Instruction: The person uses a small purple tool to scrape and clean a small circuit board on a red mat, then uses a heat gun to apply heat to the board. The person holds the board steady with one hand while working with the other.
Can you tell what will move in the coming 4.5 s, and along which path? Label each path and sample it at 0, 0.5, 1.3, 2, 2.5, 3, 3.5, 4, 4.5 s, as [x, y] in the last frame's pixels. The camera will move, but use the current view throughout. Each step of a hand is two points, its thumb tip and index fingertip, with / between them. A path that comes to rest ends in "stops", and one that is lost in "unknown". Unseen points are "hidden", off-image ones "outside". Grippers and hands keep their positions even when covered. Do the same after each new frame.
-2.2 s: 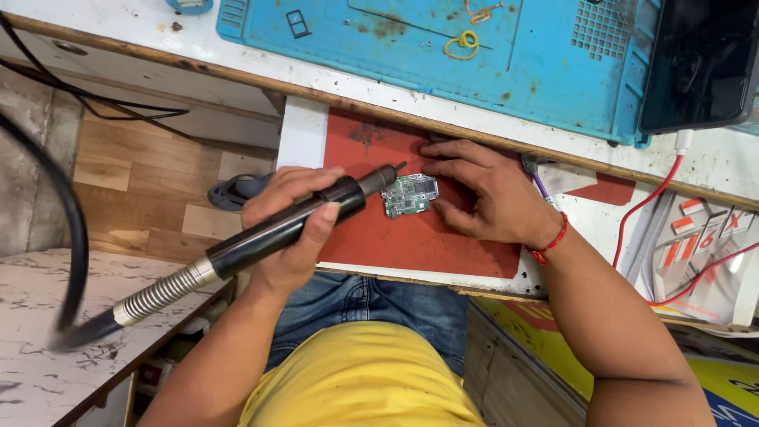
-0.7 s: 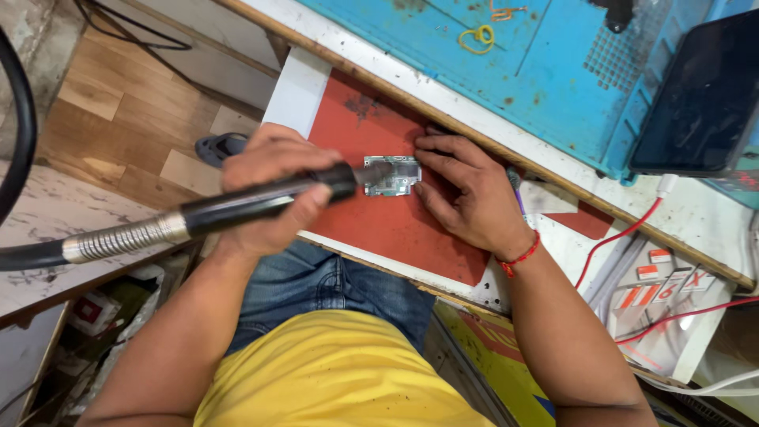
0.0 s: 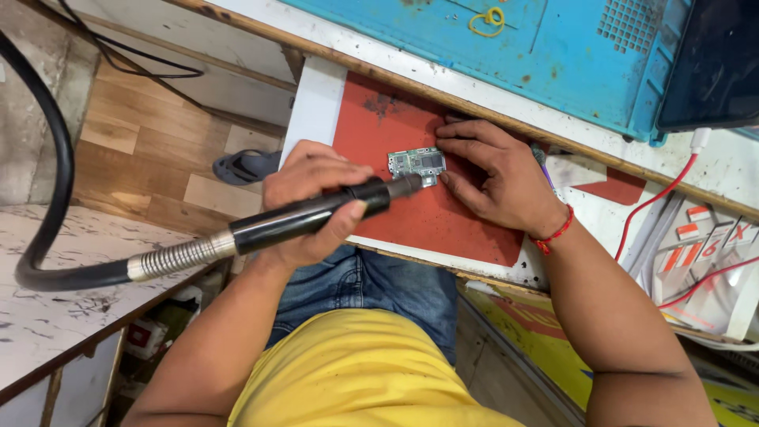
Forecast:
black heat gun with metal spring and hose: [302, 218] [303, 203] [298, 201] [298, 196] [310, 208] [304, 210] [313, 211] [302, 206] [293, 196]
left hand: [360, 205]/[358, 174] [362, 190]/[358, 160] [359, 196]/[358, 163] [361, 184]/[357, 153] [371, 196]/[365, 164] [362, 196]/[361, 167] [374, 200]/[370, 174] [363, 191]/[357, 163] [350, 175]/[345, 147]

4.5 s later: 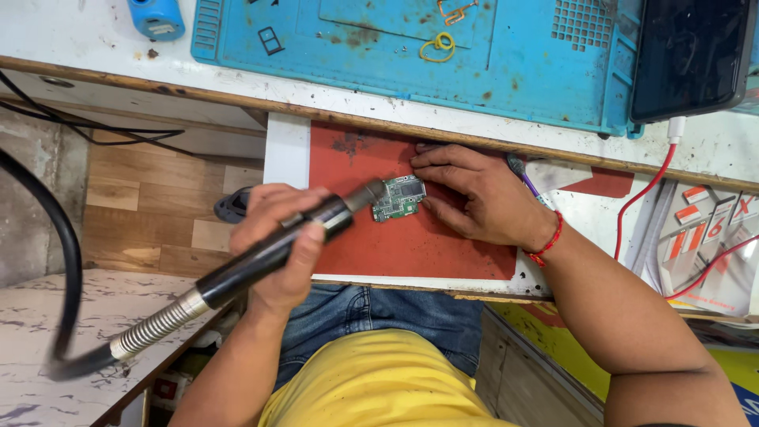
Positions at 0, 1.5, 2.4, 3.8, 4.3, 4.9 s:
black heat gun with metal spring and hose: [270, 255] [284, 262] [281, 260] [288, 267] [294, 262] [283, 255]
left hand: [322, 226]/[315, 198] [344, 244]/[337, 215] [338, 235]/[333, 211] [346, 248]/[339, 218] [350, 237]/[341, 207] [343, 236]/[337, 209]

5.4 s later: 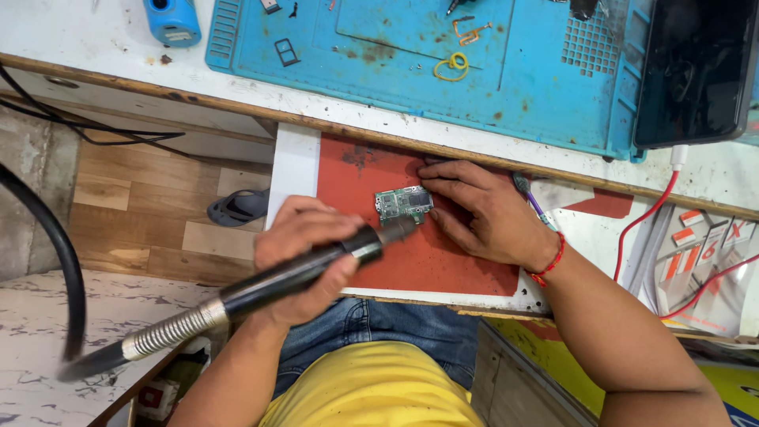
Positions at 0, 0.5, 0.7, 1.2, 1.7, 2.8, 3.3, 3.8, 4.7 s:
left hand: [356, 263]/[352, 231] [352, 265]/[348, 233] [355, 261]/[351, 230] [356, 255]/[350, 225] [348, 243]/[339, 218] [355, 262]/[347, 233] [348, 247]/[337, 222] [346, 249]/[343, 220] [347, 262]/[344, 234]
right hand: [438, 216]/[426, 185] [440, 217]/[426, 187] [437, 218]/[425, 187] [436, 226]/[423, 192] [435, 227]/[424, 193] [438, 225]/[424, 192] [437, 225]/[423, 192] [479, 310]/[486, 263] [452, 235]/[447, 193]

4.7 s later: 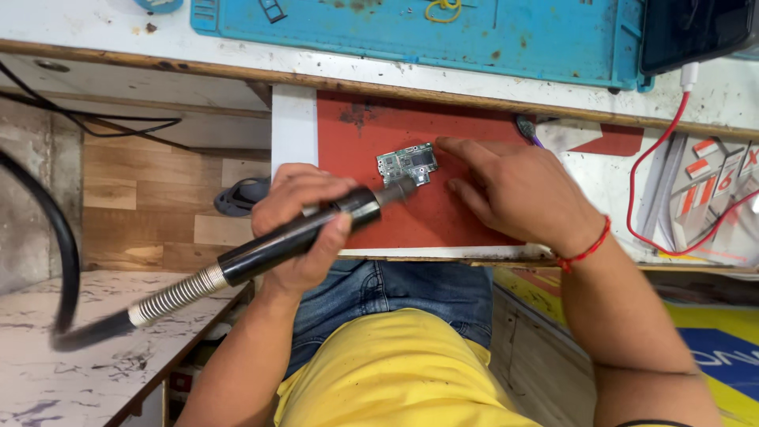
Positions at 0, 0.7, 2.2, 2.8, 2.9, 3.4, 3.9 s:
black heat gun with metal spring and hose: [294, 238] [298, 234] [305, 231] [304, 239] [292, 230] [303, 235] [311, 248]
left hand: [349, 218]/[343, 190] [352, 204]/[339, 179] [359, 203]/[345, 176] [360, 215]/[350, 189] [347, 200]/[335, 176] [361, 215]/[350, 186] [370, 231]/[361, 201]
right hand: [455, 183]/[445, 140] [441, 176]/[431, 142] [437, 166]/[427, 136] stops

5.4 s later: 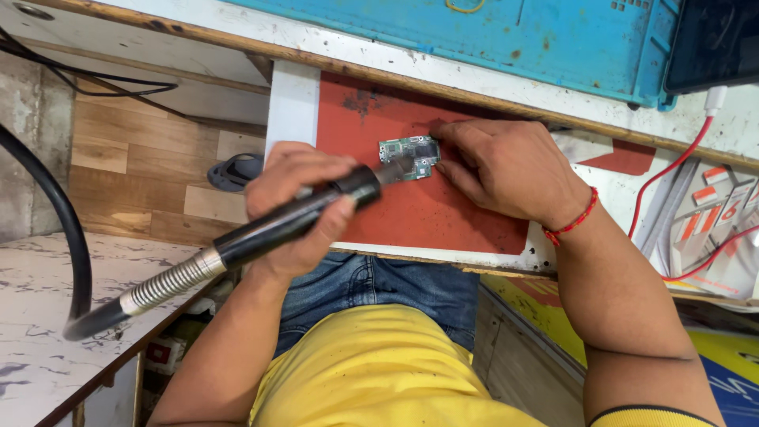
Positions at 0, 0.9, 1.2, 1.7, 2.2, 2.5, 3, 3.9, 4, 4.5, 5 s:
black heat gun with metal spring and hose: [293, 221] [282, 229] [287, 230] [288, 213] [295, 216] [300, 226] [305, 233] [296, 233] [290, 222] [288, 216] [298, 214]
left hand: [356, 204]/[346, 170] [345, 216]/[339, 184] [350, 212]/[340, 178] [345, 185]/[332, 157] [358, 192]/[344, 162] [361, 211]/[351, 174] [361, 218]/[351, 184] [356, 218]/[352, 186] [349, 195]/[336, 170] [344, 190]/[332, 164] [360, 194]/[343, 162]
right hand: [445, 166]/[437, 133] [452, 181]/[467, 163] [447, 164]/[442, 131] [447, 166]/[436, 128] [444, 167]/[439, 127] [442, 165]/[435, 128] [442, 169]/[433, 130] [446, 164]/[435, 127] stops

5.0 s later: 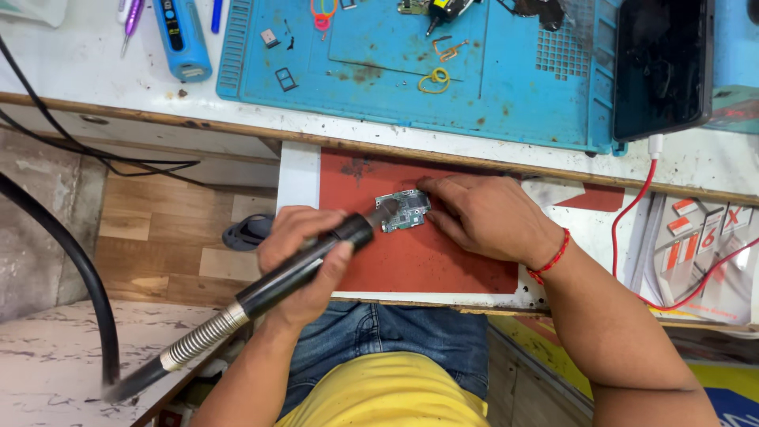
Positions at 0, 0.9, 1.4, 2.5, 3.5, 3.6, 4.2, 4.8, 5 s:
black heat gun with metal spring and hose: [301, 268] [296, 263] [299, 268] [292, 267] [294, 272] [310, 278] [311, 283] [306, 278] [304, 281]
left hand: [354, 247]/[339, 220] [345, 241]/[332, 215] [352, 246]/[341, 227] [339, 244]/[327, 220] [353, 258]/[345, 233] [357, 259]/[348, 233] [362, 275]/[356, 242] stops

